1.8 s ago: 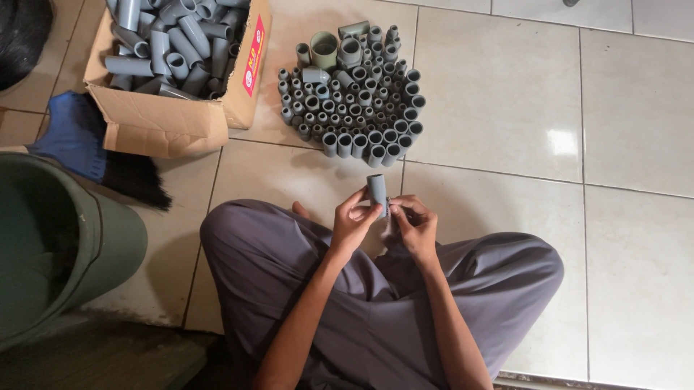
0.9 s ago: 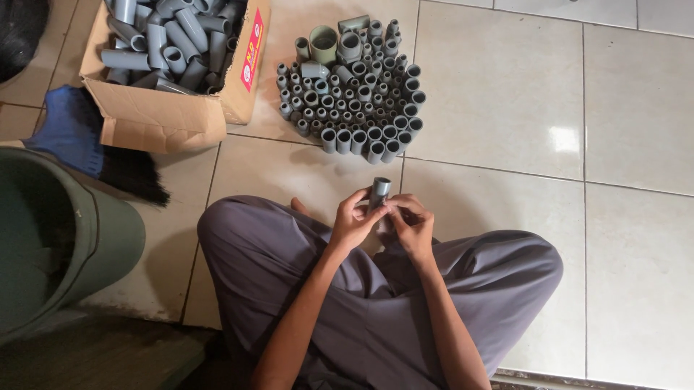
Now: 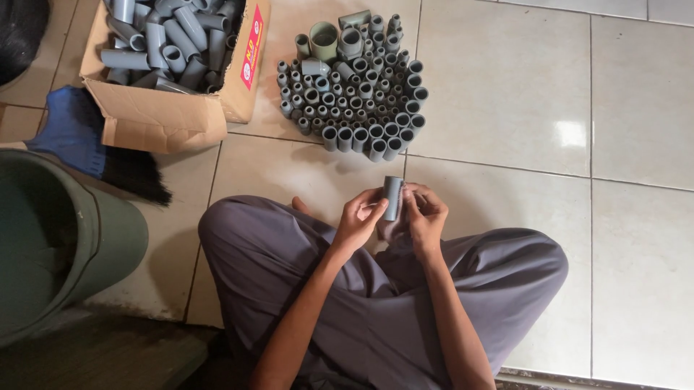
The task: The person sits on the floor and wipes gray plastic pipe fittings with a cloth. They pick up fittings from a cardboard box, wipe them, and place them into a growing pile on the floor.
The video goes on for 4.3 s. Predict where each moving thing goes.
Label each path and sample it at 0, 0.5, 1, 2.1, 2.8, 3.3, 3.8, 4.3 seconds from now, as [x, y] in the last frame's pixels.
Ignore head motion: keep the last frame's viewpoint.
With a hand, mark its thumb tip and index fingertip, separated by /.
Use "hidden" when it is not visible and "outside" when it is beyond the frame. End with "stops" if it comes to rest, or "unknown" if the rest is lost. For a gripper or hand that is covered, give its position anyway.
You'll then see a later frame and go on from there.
gray plastic pipe fitting: [391, 198] [389, 199] [389, 197] [381, 206] [376, 204] [378, 200] [392, 208] [389, 203]
pinkish-gray cloth: [394, 224] [391, 230] [392, 224] [393, 227] [390, 227] [391, 225] [408, 224] [403, 224]
left hand: [390, 201]/[390, 190] [392, 205]/[388, 191] [387, 201]/[385, 185] [384, 196]/[381, 186] [373, 189]/[373, 183] [376, 191]/[372, 186] [385, 200]/[390, 181] [387, 202]/[389, 186]
right hand: [404, 191]/[402, 189] [397, 199]/[395, 199] [400, 195]/[399, 195] [390, 202]/[391, 199] [384, 198]/[384, 196] [378, 211]/[378, 211] [400, 196]/[400, 196] [392, 206]/[389, 206]

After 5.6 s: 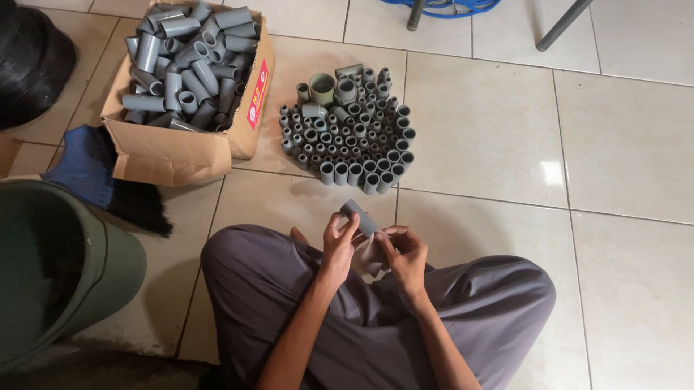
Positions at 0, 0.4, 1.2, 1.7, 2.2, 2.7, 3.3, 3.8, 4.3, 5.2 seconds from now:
gray plastic pipe fitting: [360, 218] [362, 219] [366, 218] [364, 212] [373, 210] [369, 211] [355, 215] [361, 216] [366, 218] [374, 214]
pinkish-gray cloth: [373, 257] [372, 258] [369, 265] [362, 264] [369, 273] [374, 267] [365, 251] [364, 255] [365, 265] [373, 273]
left hand: [360, 213]/[355, 211] [362, 218]/[355, 211] [365, 217]/[359, 204] [363, 213]/[349, 195] [373, 226]/[357, 193] [372, 225]/[364, 211] [368, 213]/[362, 211] [374, 221]/[367, 210] [375, 227]/[360, 212] [378, 226]/[367, 215]
right hand: [376, 235]/[379, 233] [380, 234]/[381, 233] [378, 240]/[366, 242] [368, 241]/[357, 233] [372, 253]/[371, 227] [365, 250]/[363, 230] [368, 244]/[366, 235] [356, 255]/[357, 224] [358, 256]/[366, 220] [376, 257]/[376, 225]

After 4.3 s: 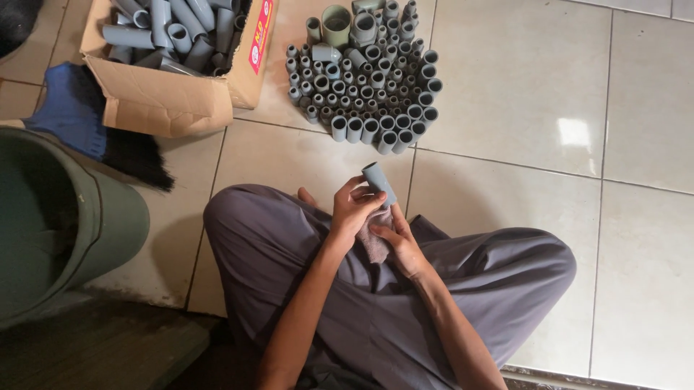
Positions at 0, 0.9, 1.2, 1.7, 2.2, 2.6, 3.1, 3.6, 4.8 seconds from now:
pinkish-gray cloth: [375, 235] [384, 243] [377, 237] [372, 239] [369, 239] [375, 246] [384, 253] stops
left hand: [388, 195]/[373, 177] [393, 195]/[381, 182] [389, 194]/[382, 181] [388, 193]/[377, 180] [386, 191]/[379, 182] [386, 191]/[383, 176] [388, 199]/[383, 175] [386, 197]/[379, 174] [390, 194]/[383, 167]
right hand: [368, 226]/[379, 187] [388, 228]/[389, 192] [372, 225]/[381, 187] [365, 225]/[379, 184] [376, 223]/[380, 190] [377, 227]/[378, 191] [377, 232]/[379, 196] [375, 231]/[384, 192] [381, 229]/[386, 194]

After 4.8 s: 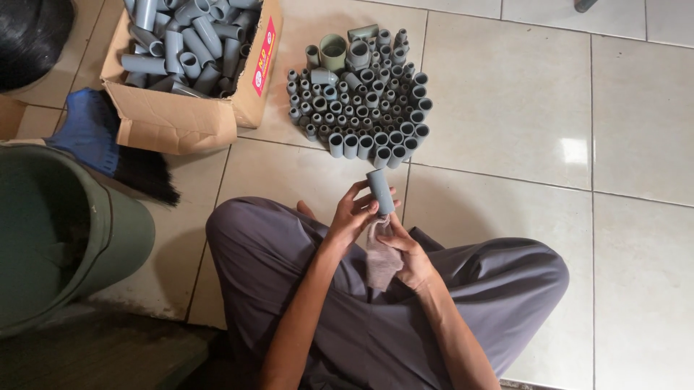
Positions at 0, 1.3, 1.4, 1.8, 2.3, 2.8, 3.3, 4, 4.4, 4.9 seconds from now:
gray plastic pipe fitting: [381, 192] [373, 191] [372, 192] [359, 179] [392, 200] [376, 196] [368, 196] [377, 196] stops
pinkish-gray cloth: [382, 257] [372, 248] [371, 250] [388, 245] [410, 219] [396, 234] [392, 236] [392, 236] [377, 244] [384, 243]
left hand: [384, 202]/[378, 178] [387, 202]/[377, 180] [386, 203]/[377, 181] [364, 187]/[363, 172] [393, 209]/[382, 191] [372, 190]/[360, 176] [361, 185]/[355, 174] [363, 188]/[360, 177] [361, 189]/[362, 177] [381, 204]/[363, 178]
right hand: [377, 236]/[382, 203] [365, 236]/[371, 202] [363, 239]/[370, 204] [390, 224]/[375, 210] [418, 202]/[414, 193] [395, 212]/[390, 214] [390, 214]/[383, 215] [388, 210]/[387, 209] [376, 219]/[370, 213] [376, 224]/[376, 218]

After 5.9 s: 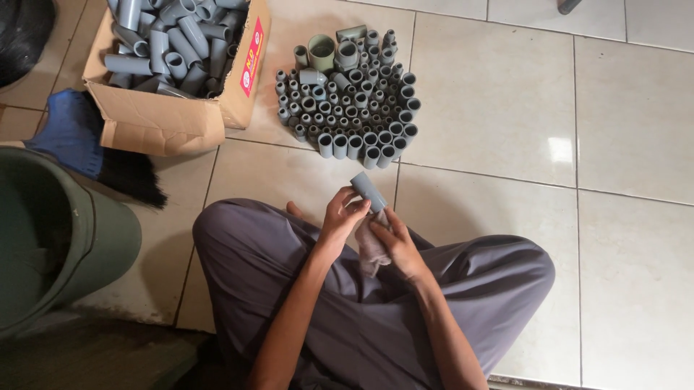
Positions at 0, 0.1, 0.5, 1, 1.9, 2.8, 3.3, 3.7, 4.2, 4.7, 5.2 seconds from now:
gray plastic pipe fitting: [369, 192] [363, 195] [370, 190] [367, 191] [365, 193] [359, 191] [343, 182] [373, 192] [381, 203] [391, 215] [385, 203]
pinkish-gray cloth: [372, 246] [366, 245] [374, 245] [376, 245] [383, 249] [364, 247] [379, 238] [383, 223] [398, 213] [402, 224] [390, 224]
left hand: [371, 202]/[361, 186] [368, 203]/[360, 189] [369, 200]/[363, 185] [368, 199]/[359, 186] [371, 202]/[360, 186] [366, 198]/[358, 186] [343, 186]/[336, 176] [372, 197]/[365, 179] [381, 210]/[378, 191] [393, 223]/[390, 200] [384, 210]/[380, 194]
right hand: [370, 226]/[369, 207] [364, 229]/[363, 213] [372, 224]/[368, 206] [373, 224]/[370, 205] [375, 222]/[366, 208] [359, 225]/[359, 205] [382, 219]/[376, 207] [402, 205]/[396, 194] [395, 208]/[398, 204] [395, 209]/[396, 208] [386, 211]/[392, 208]

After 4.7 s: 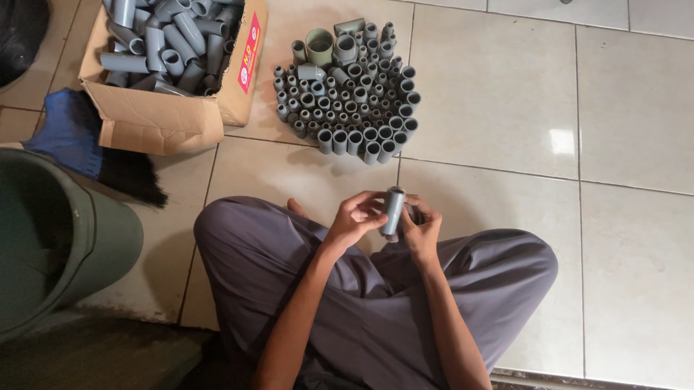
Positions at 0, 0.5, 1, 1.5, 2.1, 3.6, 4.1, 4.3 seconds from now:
gray plastic pipe fitting: [391, 211] [386, 199] [380, 193] [383, 200] [379, 199] [353, 187] [380, 193] [388, 200]
pinkish-gray cloth: [403, 220] [391, 220] [390, 224] [392, 223] [390, 224] [395, 215] [406, 221] [403, 222]
left hand: [394, 219]/[391, 196] [384, 206]/[380, 191] [383, 201]/[380, 186] [384, 205]/[379, 191] [380, 202]/[381, 188] [366, 190]/[359, 183] [387, 206]/[380, 196] [391, 210]/[384, 200]
right hand: [396, 204]/[397, 204] [387, 207]/[393, 204] [394, 202]/[395, 202] [394, 196]/[394, 200] [388, 200]/[390, 198] [397, 225]/[407, 221] [398, 212]/[410, 203] [402, 207]/[408, 200]

